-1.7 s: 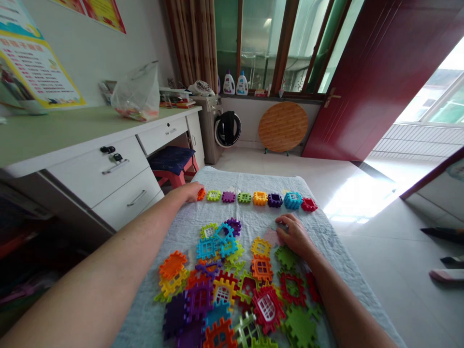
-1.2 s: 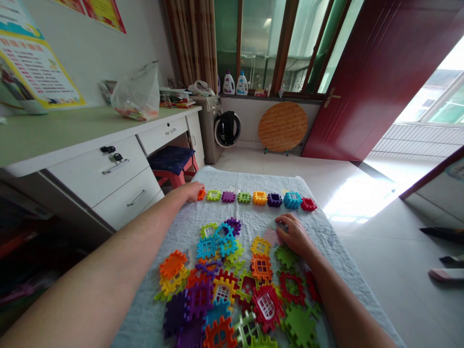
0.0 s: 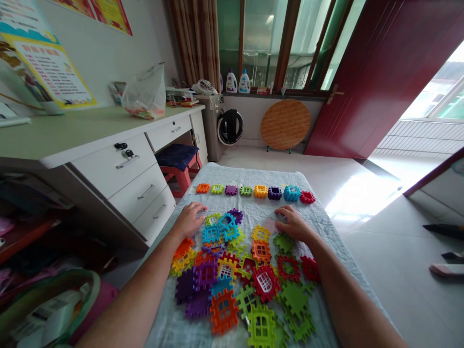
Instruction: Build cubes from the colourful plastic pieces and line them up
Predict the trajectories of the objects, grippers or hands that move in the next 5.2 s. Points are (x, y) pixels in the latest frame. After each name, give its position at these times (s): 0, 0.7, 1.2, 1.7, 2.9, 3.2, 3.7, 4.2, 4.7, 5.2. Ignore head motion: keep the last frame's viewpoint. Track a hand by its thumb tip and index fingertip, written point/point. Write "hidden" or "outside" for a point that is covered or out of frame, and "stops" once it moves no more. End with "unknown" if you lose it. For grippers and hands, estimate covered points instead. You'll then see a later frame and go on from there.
yellow plastic pieces: (261, 234) (259, 233) (270, 216) (267, 227) (269, 226) (269, 226) (269, 226) (253, 225) (267, 225) (267, 226)
left hand: (203, 215)/(207, 210) (203, 216)/(206, 210) (203, 216)/(206, 210) (211, 224)/(214, 211) (233, 237)/(238, 223) (234, 240)/(239, 227) (223, 220)/(226, 220) (235, 226)/(240, 223) (203, 210)/(203, 207) (205, 216)/(206, 211)
right hand: (278, 223)/(274, 214) (261, 238)/(260, 230) (271, 217)/(272, 219) (261, 227)/(263, 229) (243, 244)/(238, 222) (246, 246)/(239, 229) (239, 242)/(237, 231) (247, 233)/(247, 217) (262, 229)/(272, 223) (262, 231)/(271, 225)

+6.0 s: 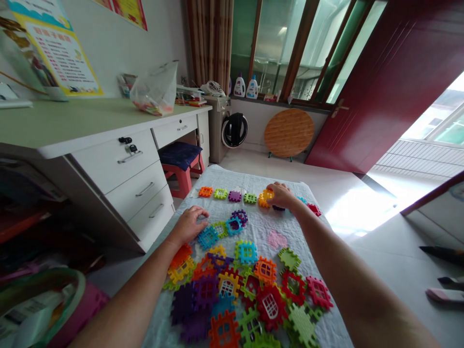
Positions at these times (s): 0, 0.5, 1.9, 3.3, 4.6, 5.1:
green plastic piece: (289, 259) (289, 259) (280, 241) (278, 244) (278, 244) hidden
pile of colourful plastic pieces: (237, 285) (237, 285) (237, 285) (248, 272) (248, 269) (240, 264)
left hand: (206, 222)/(208, 218) (206, 222)/(208, 218) (208, 223)/(208, 219) (241, 298)/(245, 259) (240, 238)/(253, 241) (213, 238)/(214, 235)
right hand: (269, 202)/(267, 191) (267, 202)/(264, 190) (273, 246)/(277, 239) (272, 303)/(264, 267) (270, 267)/(270, 270) (257, 243)/(254, 238)

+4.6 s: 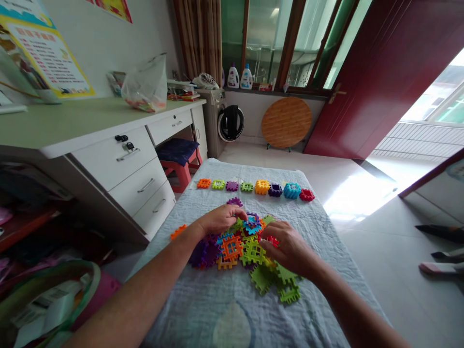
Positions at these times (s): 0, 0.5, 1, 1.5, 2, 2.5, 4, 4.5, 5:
dark purple plastic pieces: (199, 254) (199, 254) (199, 254) (198, 254) (227, 226) (247, 225) (244, 224) (257, 222) (254, 221)
left hand: (235, 221)/(248, 223) (211, 222)/(212, 220) (208, 241)/(210, 232) (191, 259)/(202, 249) (229, 224)/(234, 222) (246, 223)/(248, 216) (246, 226)/(247, 206) (220, 204)/(223, 194) (208, 209)/(211, 206)
right hand: (262, 242)/(263, 245) (252, 225)/(250, 222) (251, 229)/(251, 223) (252, 230)/(251, 216) (252, 228)/(254, 225) (260, 217)/(255, 216) (250, 230)/(242, 212) (254, 230)/(259, 216) (249, 223)/(253, 217)

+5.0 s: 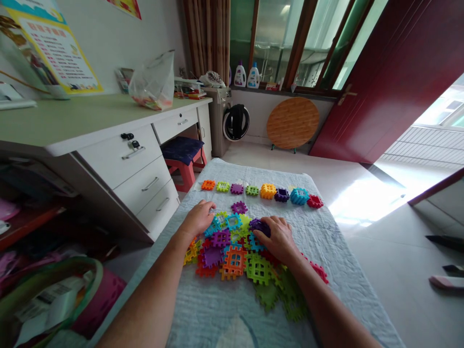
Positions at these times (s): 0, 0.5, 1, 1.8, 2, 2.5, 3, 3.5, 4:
dark purple plastic pieces: (260, 227) (265, 224) (264, 227) (264, 226) (265, 225) (272, 211) (284, 190) stops
right hand: (256, 231)/(260, 223) (272, 227)/(268, 216) (261, 231)/(264, 225) (265, 231)/(263, 220) (265, 231)/(264, 220) (273, 221)/(270, 208) (286, 196)/(281, 186) (284, 197)/(281, 187) (282, 199)/(280, 185)

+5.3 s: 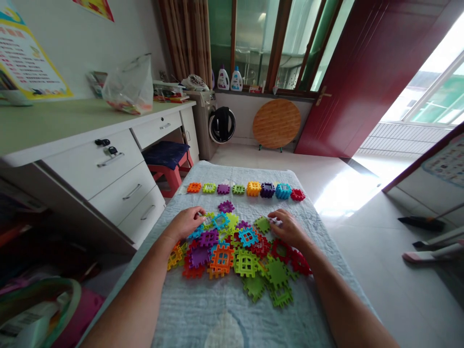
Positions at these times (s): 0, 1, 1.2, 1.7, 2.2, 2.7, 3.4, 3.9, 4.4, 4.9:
green plastic piece: (263, 224) (272, 219) stops
solid green plastic piece: (277, 272) (277, 272) (277, 272) (277, 272) (277, 272) (278, 264) (273, 235) (275, 219) (275, 214) (274, 215)
left hand: (205, 219)/(205, 217) (192, 220)/(194, 216) (197, 225)/(199, 219) (189, 206)/(192, 202) (187, 209)/(189, 206) (193, 210)/(192, 207) (196, 212)/(196, 208) stops
right hand: (273, 224)/(267, 219) (269, 224)/(271, 213) (270, 224)/(272, 209) (251, 245)/(245, 226) (262, 228)/(258, 219) (280, 280)/(270, 259) (266, 243)/(268, 223) (274, 225)/(276, 216) (269, 216)/(273, 211) (272, 221)/(273, 212)

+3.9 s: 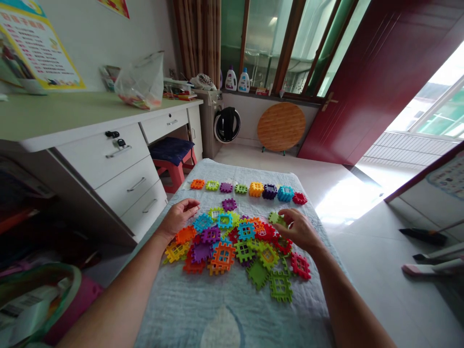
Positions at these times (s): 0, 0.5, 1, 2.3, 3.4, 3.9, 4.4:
green plastic piece: (277, 219) (276, 216) (276, 217) (240, 186) stops
solid green plastic piece: (277, 219) (276, 214) (276, 216) (240, 184) stops
right hand: (276, 225)/(278, 217) (271, 217)/(275, 211) (273, 222)/(275, 213) (241, 191)/(241, 182) (239, 186)/(242, 176) (279, 219)/(276, 214) (259, 237)/(251, 221)

